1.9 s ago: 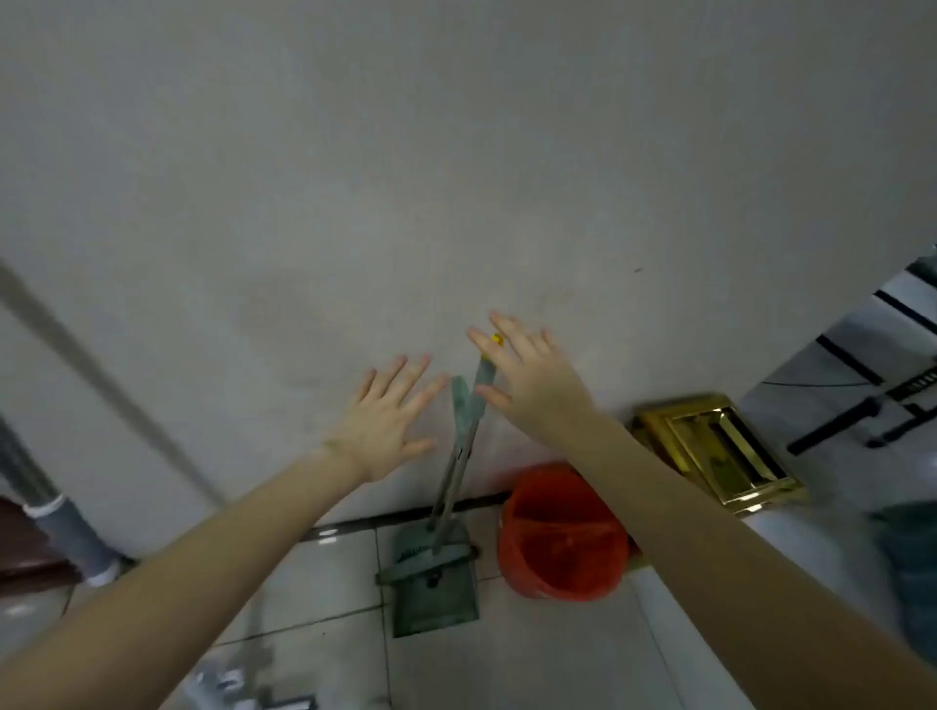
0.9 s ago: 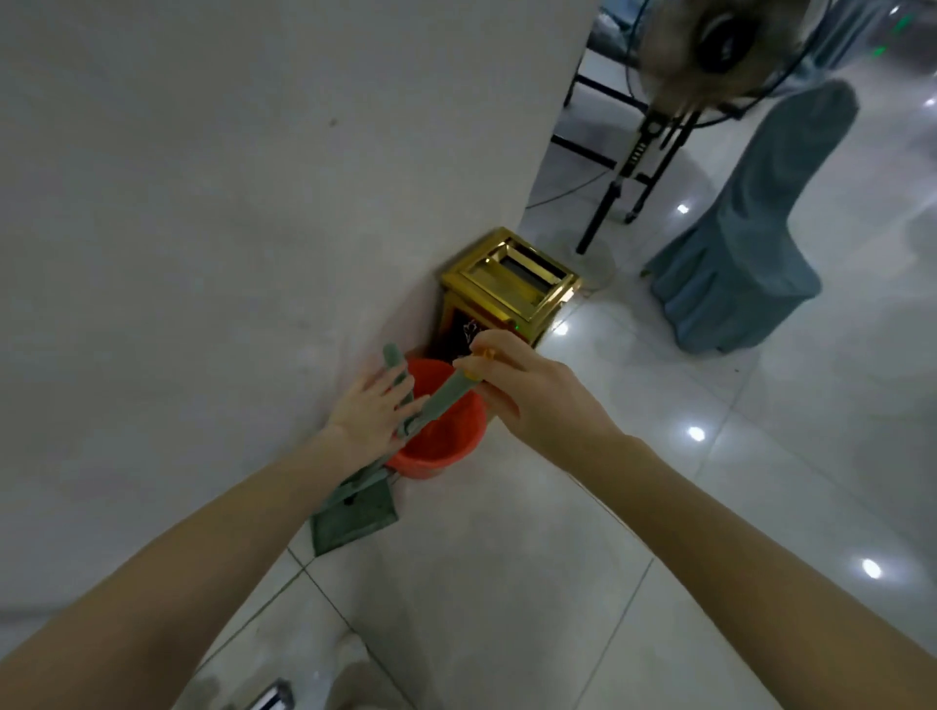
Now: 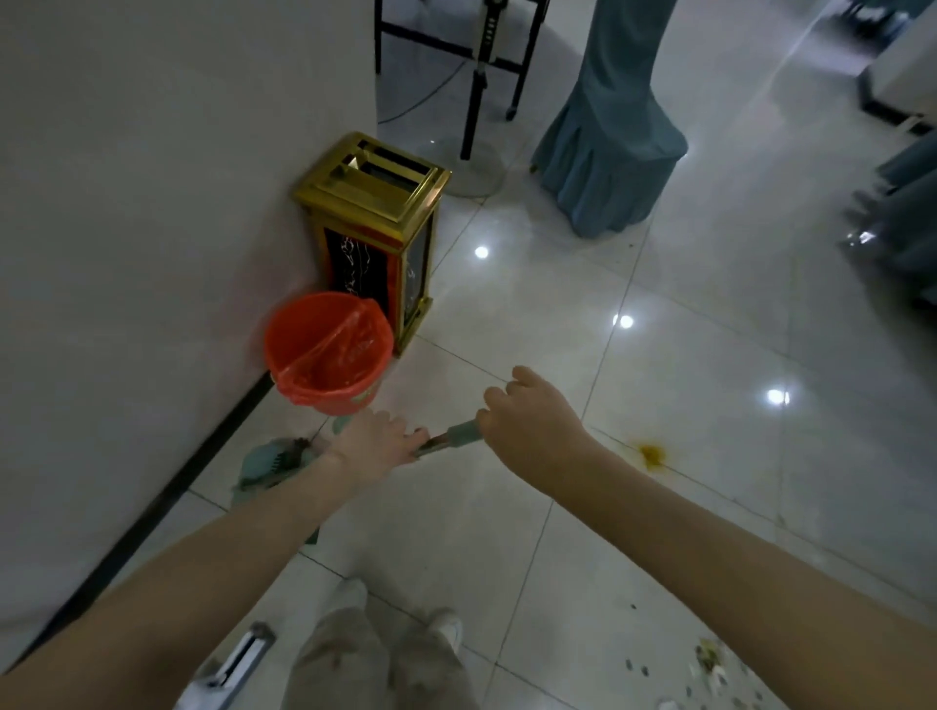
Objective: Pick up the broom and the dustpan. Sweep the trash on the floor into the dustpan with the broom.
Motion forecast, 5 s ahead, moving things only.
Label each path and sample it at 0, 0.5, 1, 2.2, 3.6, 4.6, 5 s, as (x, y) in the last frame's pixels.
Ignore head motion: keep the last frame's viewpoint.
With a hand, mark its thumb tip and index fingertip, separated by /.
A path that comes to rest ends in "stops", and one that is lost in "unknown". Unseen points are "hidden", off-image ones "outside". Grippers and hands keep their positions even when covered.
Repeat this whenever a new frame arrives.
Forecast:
green broom: (429, 445) (416, 475) (444, 537) (848, 675) (880, 601) outside (914, 664)
green long-handled dustpan: (278, 476) (262, 475) (302, 507) (585, 526) (674, 558) (653, 554) (664, 562)
left hand: (416, 449)/(417, 425) (365, 493)/(365, 468) (382, 456)/(382, 441) (696, 506)/(750, 507) (901, 521)/(901, 512) (831, 533)/(873, 532) (894, 546)/(870, 525)
right hand: (491, 428)/(486, 421) (481, 478)/(452, 443) (599, 595)/(588, 550) outside (929, 673)/(910, 662) outside outside

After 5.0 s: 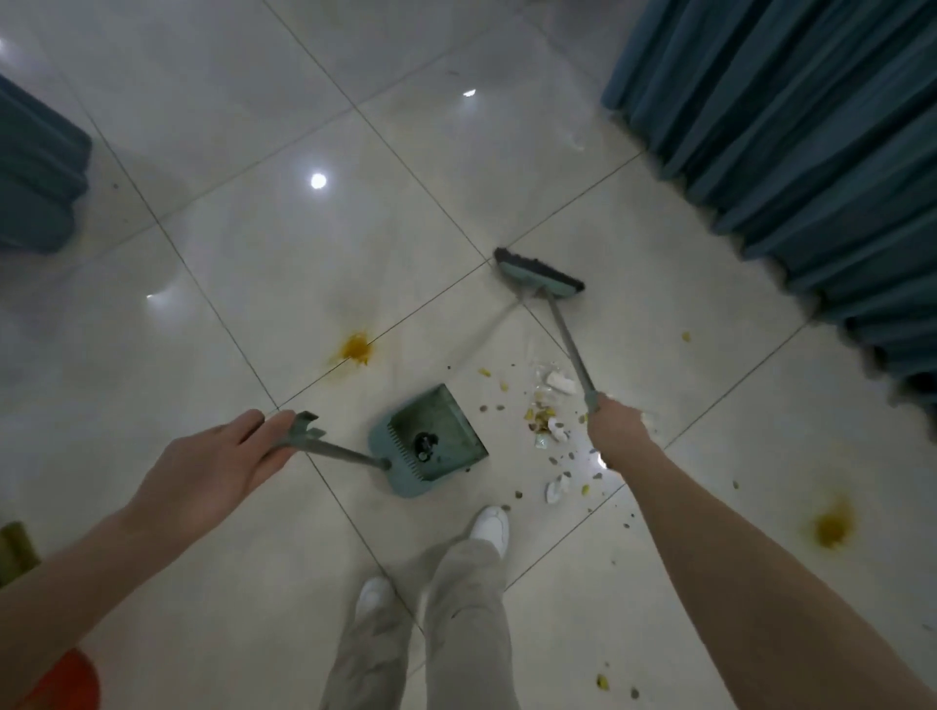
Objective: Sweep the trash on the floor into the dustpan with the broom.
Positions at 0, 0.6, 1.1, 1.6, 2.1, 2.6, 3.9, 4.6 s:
green broom: (565, 335) (531, 627) (481, 532) (511, 545) outside outside outside (823, 471)
green long-handled dustpan: (422, 444) (295, 611) (258, 676) (347, 645) outside outside (449, 654) (579, 526)
pile of white paper scraps and food litter: (555, 425) (573, 478) (545, 505) (545, 505) (574, 635) outside (550, 611) (562, 563)
left hand: (294, 446)/(286, 423) (171, 590)/(170, 552) (117, 673)/(132, 609) (151, 669)/(189, 624) outside outside/(246, 674) (380, 574)/(381, 532) (494, 439)/(490, 401)
right hand: (605, 416)/(600, 414) outside (561, 639)/(555, 629) (595, 660)/(577, 624) outside outside outside (860, 558)/(831, 571)

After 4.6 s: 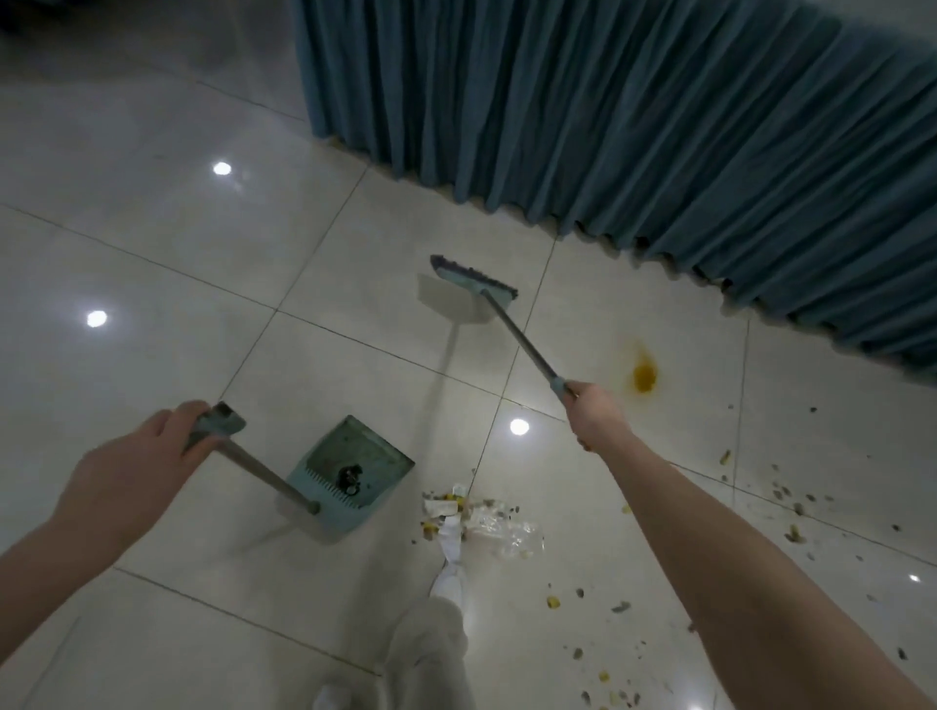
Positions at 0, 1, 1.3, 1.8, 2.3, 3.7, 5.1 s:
green broom: (515, 331) (473, 504) (452, 685) (546, 556) (598, 458) outside (782, 700)
green long-handled dustpan: (346, 474) (288, 534) (231, 606) (315, 591) (433, 475) (505, 568) (730, 560)
pile of white paper scraps and food litter: (457, 523) (457, 523) (437, 552) (458, 527) stops
left hand: (212, 444)/(197, 414) (198, 486)/(189, 466) (189, 532)/(191, 490) (287, 480)/(291, 444) (399, 408)/(403, 377) (548, 429)/(562, 400) (720, 447)/(744, 427)
right hand: (559, 377)/(559, 398) (541, 610)/(531, 597) outside (615, 669)/(612, 653) (626, 525)/(628, 541) outside outside

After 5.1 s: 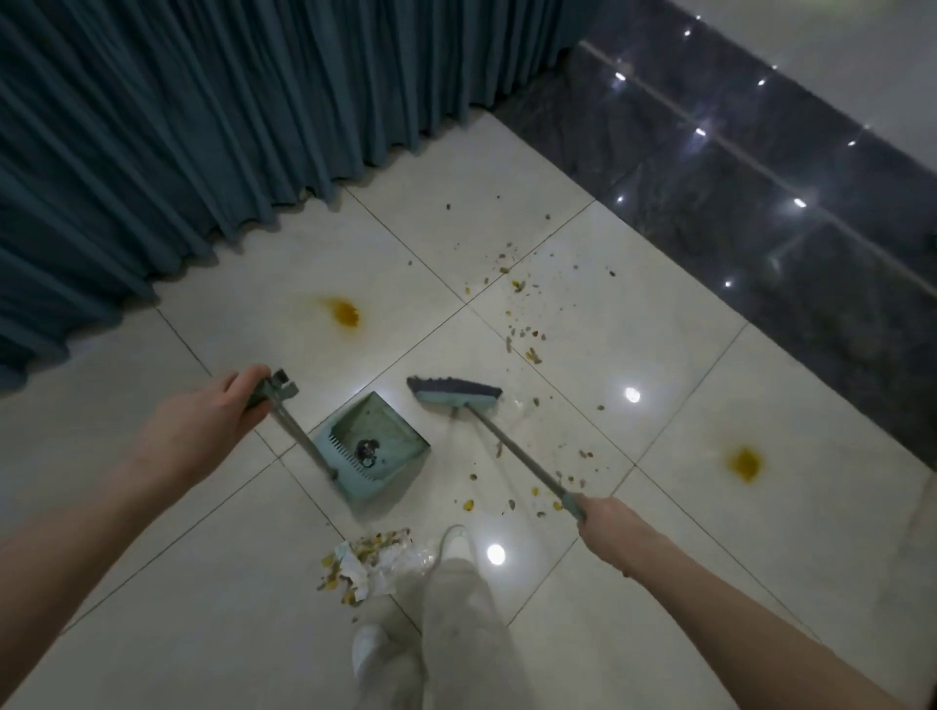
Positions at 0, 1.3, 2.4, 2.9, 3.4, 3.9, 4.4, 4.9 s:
green broom: (507, 442) (571, 404) (604, 350) (463, 181) (425, 172) (498, 269) (548, 276) (519, 112)
green long-handled dustpan: (366, 448) (413, 444) (439, 354) (334, 172) (295, 101) (343, 133) (396, 203) (384, 110)
left hand: (263, 407)/(260, 376) (320, 399)/(322, 369) (299, 223)/(291, 183) (230, 79)/(226, 41) (218, 37)/(214, 12) (277, 53)/(271, 36) (284, 80)/(287, 62) (315, 43)/(312, 22)
right hand: (587, 513)/(570, 501) (605, 468)/(600, 468) (674, 432)/(673, 414) (520, 224)/(516, 222) (472, 200)/(467, 206) (576, 307)/(567, 303) (628, 338)/(622, 327) (562, 156)/(561, 157)

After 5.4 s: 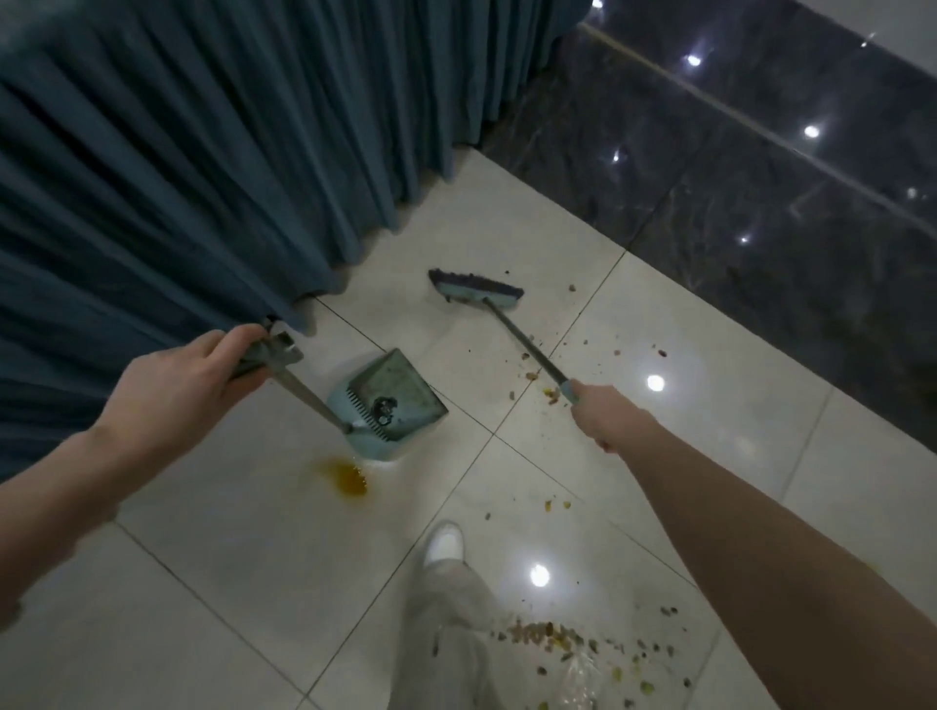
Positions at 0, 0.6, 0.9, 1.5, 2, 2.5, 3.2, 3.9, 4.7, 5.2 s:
green broom: (520, 337) (678, 637) (678, 539) (582, 295) (659, 505) (733, 628) (692, 359) (734, 678) (711, 426) (719, 586)
green long-handled dustpan: (384, 405) (450, 543) (455, 549) (445, 383) (498, 417) (530, 546) (553, 378) (611, 507) (524, 485) (557, 541)
left hand: (264, 376)/(257, 333) (320, 488)/(314, 441) (309, 487)/(304, 438) (345, 367)/(346, 327) (417, 367)/(413, 328) (449, 449)/(458, 403) (486, 329)/(488, 293) (557, 445)/(565, 413) (454, 423)/(455, 384) (473, 497)/(482, 451)
right hand: (580, 399)/(571, 389) outside outside/(815, 663) (635, 348)/(629, 345) (784, 670)/(753, 614) outside (725, 420)/(716, 418) outside (748, 496)/(736, 497) outside/(774, 708)

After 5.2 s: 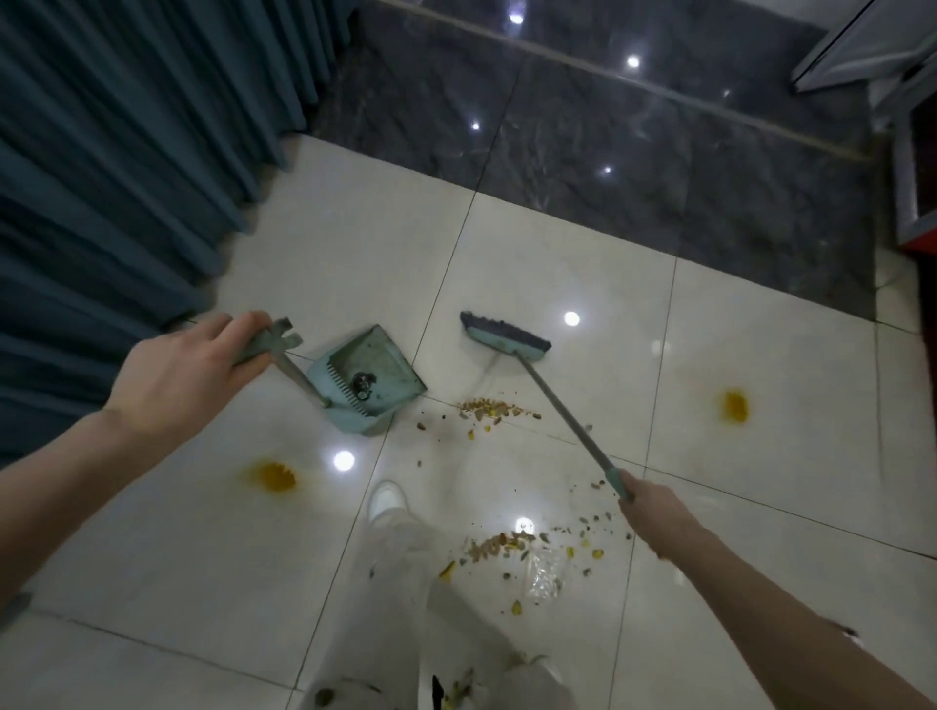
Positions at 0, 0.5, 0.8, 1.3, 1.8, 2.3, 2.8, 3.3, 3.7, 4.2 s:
green broom: (558, 405) (667, 614) outside (654, 641) (512, 597) outside (627, 680) outside outside (760, 604)
green long-handled dustpan: (362, 381) (512, 641) outside outside outside outside outside outside outside outside
left hand: (266, 360)/(260, 319) (399, 667)/(390, 623) outside outside outside outside outside outside outside outside
right hand: (625, 492)/(617, 478) outside/(752, 694) outside outside/(732, 693) (582, 671)/(564, 645) outside outside outside outside (816, 694)/(803, 673)

